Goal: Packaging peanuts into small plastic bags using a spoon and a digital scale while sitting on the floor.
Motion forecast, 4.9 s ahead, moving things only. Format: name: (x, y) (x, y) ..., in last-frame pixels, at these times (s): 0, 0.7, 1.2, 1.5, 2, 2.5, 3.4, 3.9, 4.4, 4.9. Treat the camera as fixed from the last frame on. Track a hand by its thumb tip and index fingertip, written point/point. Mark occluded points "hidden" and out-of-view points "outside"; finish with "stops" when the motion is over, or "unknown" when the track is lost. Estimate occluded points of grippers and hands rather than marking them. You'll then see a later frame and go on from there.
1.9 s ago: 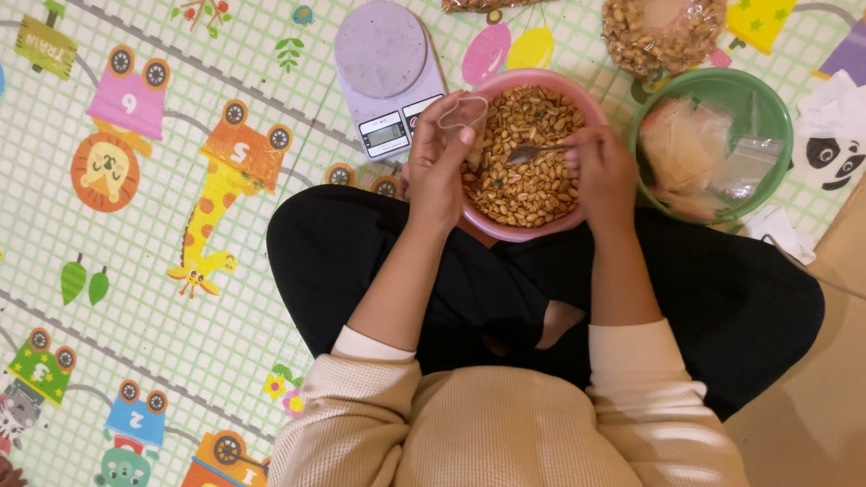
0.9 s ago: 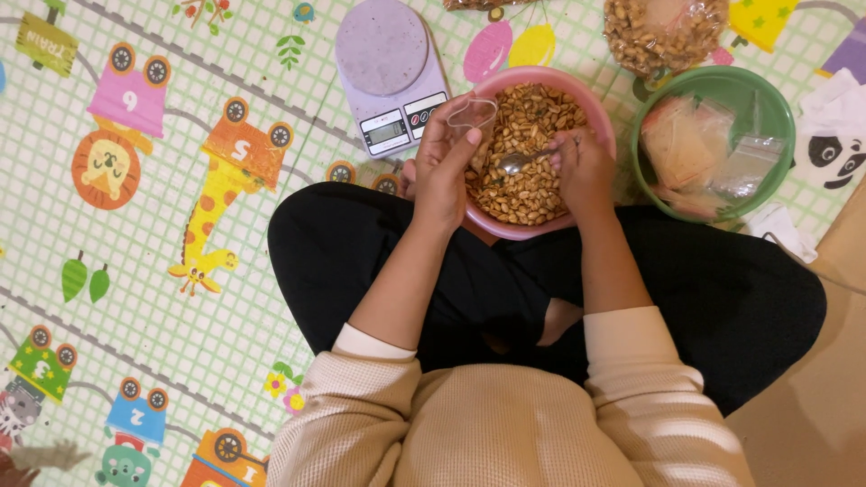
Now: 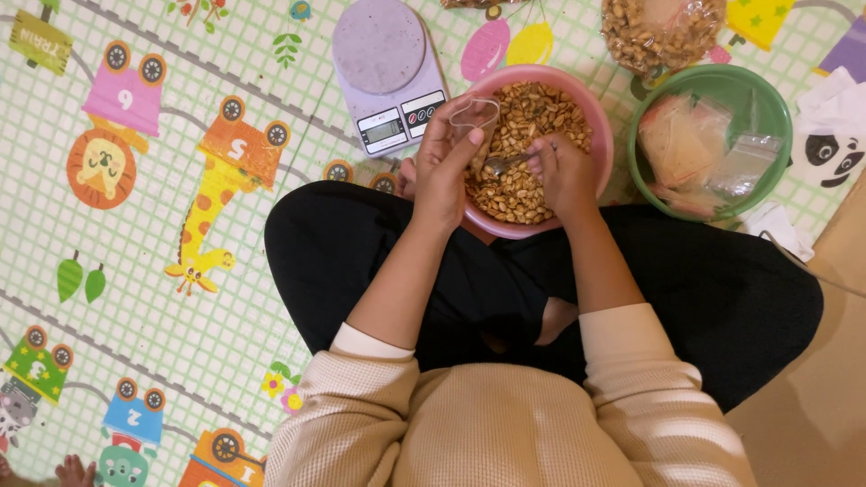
metal spoon: (516, 160) (513, 166) (511, 170) (514, 171) (515, 174) (524, 171) (613, 140) (559, 145) (623, 110) (625, 130)
small clear zip bag: (475, 124) (476, 124) (477, 126) (477, 125) (478, 125) (472, 124) (514, 147) (516, 145) (509, 143) (504, 141)
left hand: (482, 131)/(470, 94) (483, 131)/(471, 94) (484, 132)/(472, 95) (483, 132)/(471, 96) (483, 131)/(470, 95) (478, 130)/(467, 92) (529, 169)/(528, 126) (541, 170)/(526, 111) (501, 143)/(518, 105) (493, 119)/(511, 107)
right hand: (541, 140)/(530, 153) (541, 142)/(531, 157) (538, 149)/(525, 162) (545, 147)/(530, 161) (541, 150)/(528, 161) (554, 145)/(540, 159) (680, 117)/(651, 133) (591, 136)/(578, 150) (708, 140)/(689, 140) (703, 149)/(681, 151)

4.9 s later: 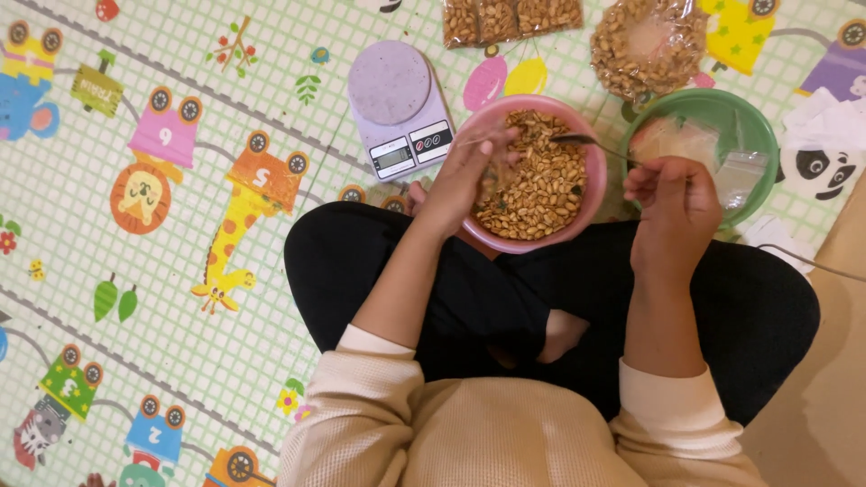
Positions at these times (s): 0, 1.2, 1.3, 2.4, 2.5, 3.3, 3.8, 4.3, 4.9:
metal spoon: (606, 149) (577, 165) (576, 165) (573, 161) (574, 159) (606, 174) (603, 171) stops
small clear zip bag: (498, 162) (378, 79) (377, 82) (374, 85) (375, 85) (479, 172) (490, 178) stops
left hand: (486, 142)/(504, 132) (349, 81)/(355, 85) (354, 96)/(356, 99) (366, 97)/(350, 102) (363, 103)/(356, 108) (468, 156)/(461, 165) (520, 192)/(509, 167) stops
right hand: (677, 163)/(659, 166) (629, 167)/(609, 174) (629, 167)/(608, 174) (627, 164)/(608, 170) (630, 164)/(611, 168) (645, 164)/(627, 174) (640, 163)/(623, 176) (633, 175)/(617, 171) (647, 172)/(628, 168)

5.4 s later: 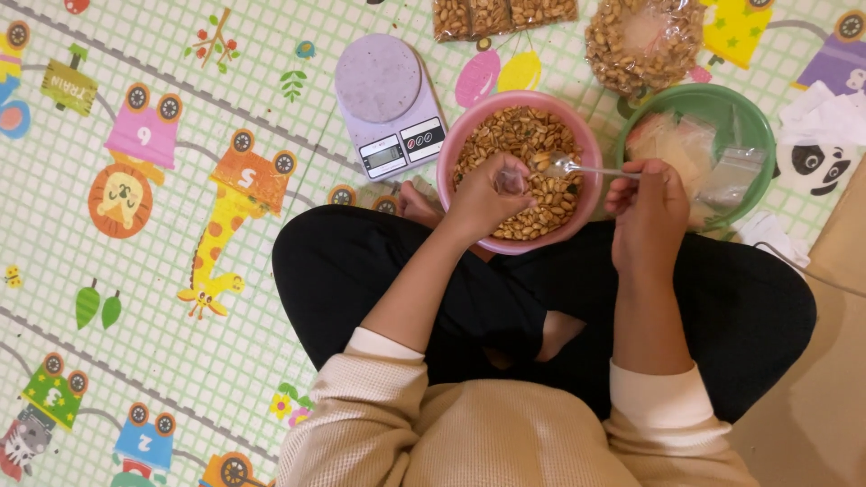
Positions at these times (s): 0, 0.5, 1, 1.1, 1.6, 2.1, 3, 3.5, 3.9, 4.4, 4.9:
metal spoon: (593, 170) (554, 164) (609, 171) (611, 164) (599, 166) (597, 171) (590, 164) (600, 157) (557, 169) (604, 158) (594, 156)
small clear zip bag: (509, 181) (504, 176) (490, 169) (491, 170) (491, 170) (490, 170) (492, 171) (506, 178) (511, 181) (502, 175) (499, 173)
left hand: (534, 204)/(524, 177) (530, 193)/(517, 166) (525, 183)/(503, 158) (523, 183)/(503, 157) (524, 183)/(503, 160) (522, 184)/(503, 160) (520, 185)/(504, 164) (531, 196)/(521, 173) (531, 202)/(521, 168) (529, 192)/(519, 167) (527, 187)/(512, 164)
right hand: (660, 160)/(630, 167) (622, 179)/(603, 178) (651, 157)/(635, 169) (648, 155)/(633, 166) (630, 156)/(614, 168) (645, 166)/(628, 168) (633, 161)/(616, 161) (657, 154)/(633, 156) (619, 166)/(595, 177) (660, 154)/(637, 162) (614, 153)/(604, 163)

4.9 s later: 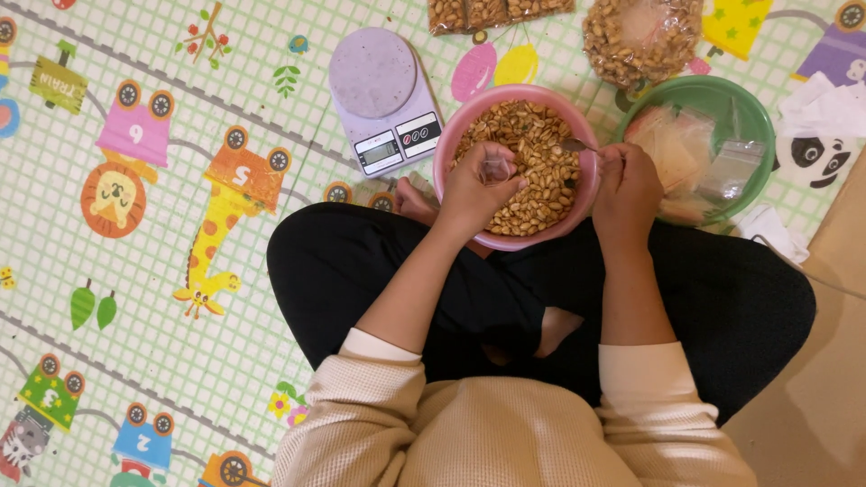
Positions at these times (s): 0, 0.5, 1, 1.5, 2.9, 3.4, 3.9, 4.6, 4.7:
metal spoon: (593, 150) (591, 156) (591, 158) (544, 159) (606, 134) (591, 124) (592, 124) (584, 122) (583, 123)
small clear zip bag: (497, 168) (497, 169) (496, 170) (500, 168) (413, 91) (370, 82) stops
left hand: (525, 182)/(510, 159) (523, 183)/(509, 161) (523, 185)/(510, 161) (526, 186)/(508, 157) (382, 81)/(384, 79) (329, 91)/(334, 80) (324, 109)/(334, 105) stops
right hand: (613, 147)/(603, 157) (629, 153)/(611, 158) (642, 156)/(619, 156) (604, 160)/(581, 169) (639, 150)/(622, 150) (636, 149)/(614, 151) stops

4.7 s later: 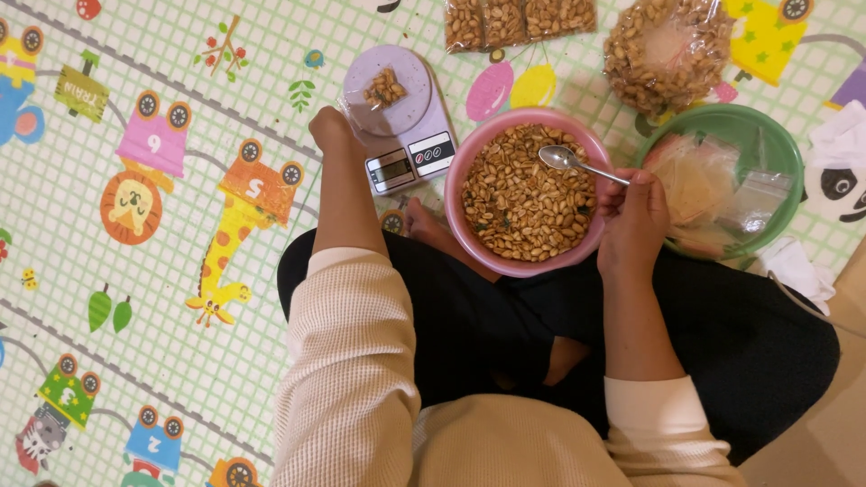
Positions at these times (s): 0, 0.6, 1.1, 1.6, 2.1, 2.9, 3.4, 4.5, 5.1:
metal spoon: (590, 168) (587, 164) (617, 208) (600, 262) stops
small clear zip bag: (376, 92) (376, 92) (394, 86) (502, 189) (549, 176) (555, 207) (561, 193) (554, 210) (554, 226)
left hand: (332, 119)/(340, 113) (361, 113)/(351, 124) (386, 74)/(390, 69) (489, 169)/(494, 165) (533, 194)/(523, 163) (553, 238)/(551, 199) (552, 225)/(548, 205) (544, 216)/(549, 201) (545, 216)/(552, 210)
right hand: (646, 172)/(623, 172) (647, 171)/(622, 171) (665, 178)/(641, 180) (623, 191)/(632, 167) (554, 210)/(553, 206) (554, 206)/(554, 199) (564, 203)/(567, 197) (545, 216)/(552, 197) (550, 214)/(557, 198)

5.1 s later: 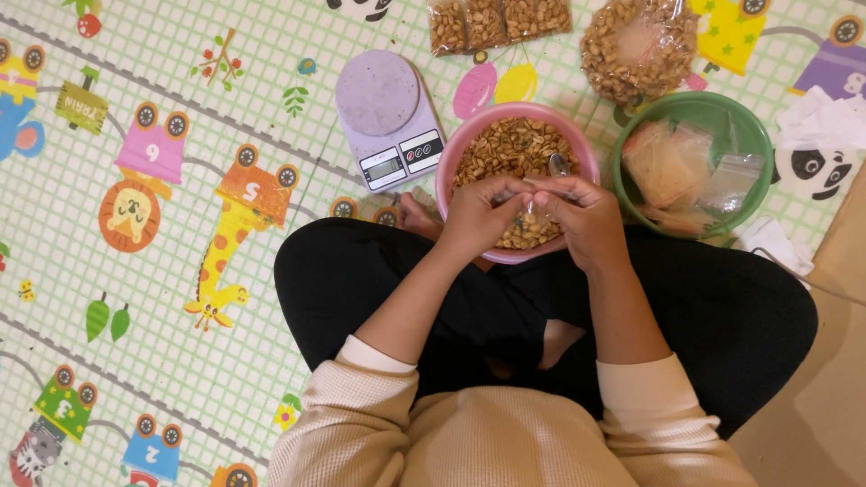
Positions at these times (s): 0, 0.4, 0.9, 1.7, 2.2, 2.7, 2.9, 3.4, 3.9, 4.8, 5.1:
small clear zip bag: (536, 207) (536, 209) (535, 210) (536, 209) (537, 209) (537, 206) (533, 197) (528, 204) (529, 197) (551, 168) (546, 172)
left hand: (528, 200)/(534, 194) (527, 193)/(532, 190) (533, 189)/(539, 190) (533, 190)/(540, 188) (532, 188)/(541, 188) (525, 185)/(534, 187) (517, 180)/(526, 183) (534, 189)/(535, 181) (517, 178)/(517, 173) (533, 207)/(536, 180) (530, 198)/(526, 174)
right hand: (532, 198)/(539, 183) (539, 194)/(545, 182) (539, 191)/(544, 179) (541, 186)/(546, 180) (537, 183)/(541, 179) (549, 180)/(551, 174) (545, 185)/(548, 169) (535, 188)/(537, 184) (540, 186)/(542, 184) (595, 166)/(581, 164) (542, 192)/(544, 184)

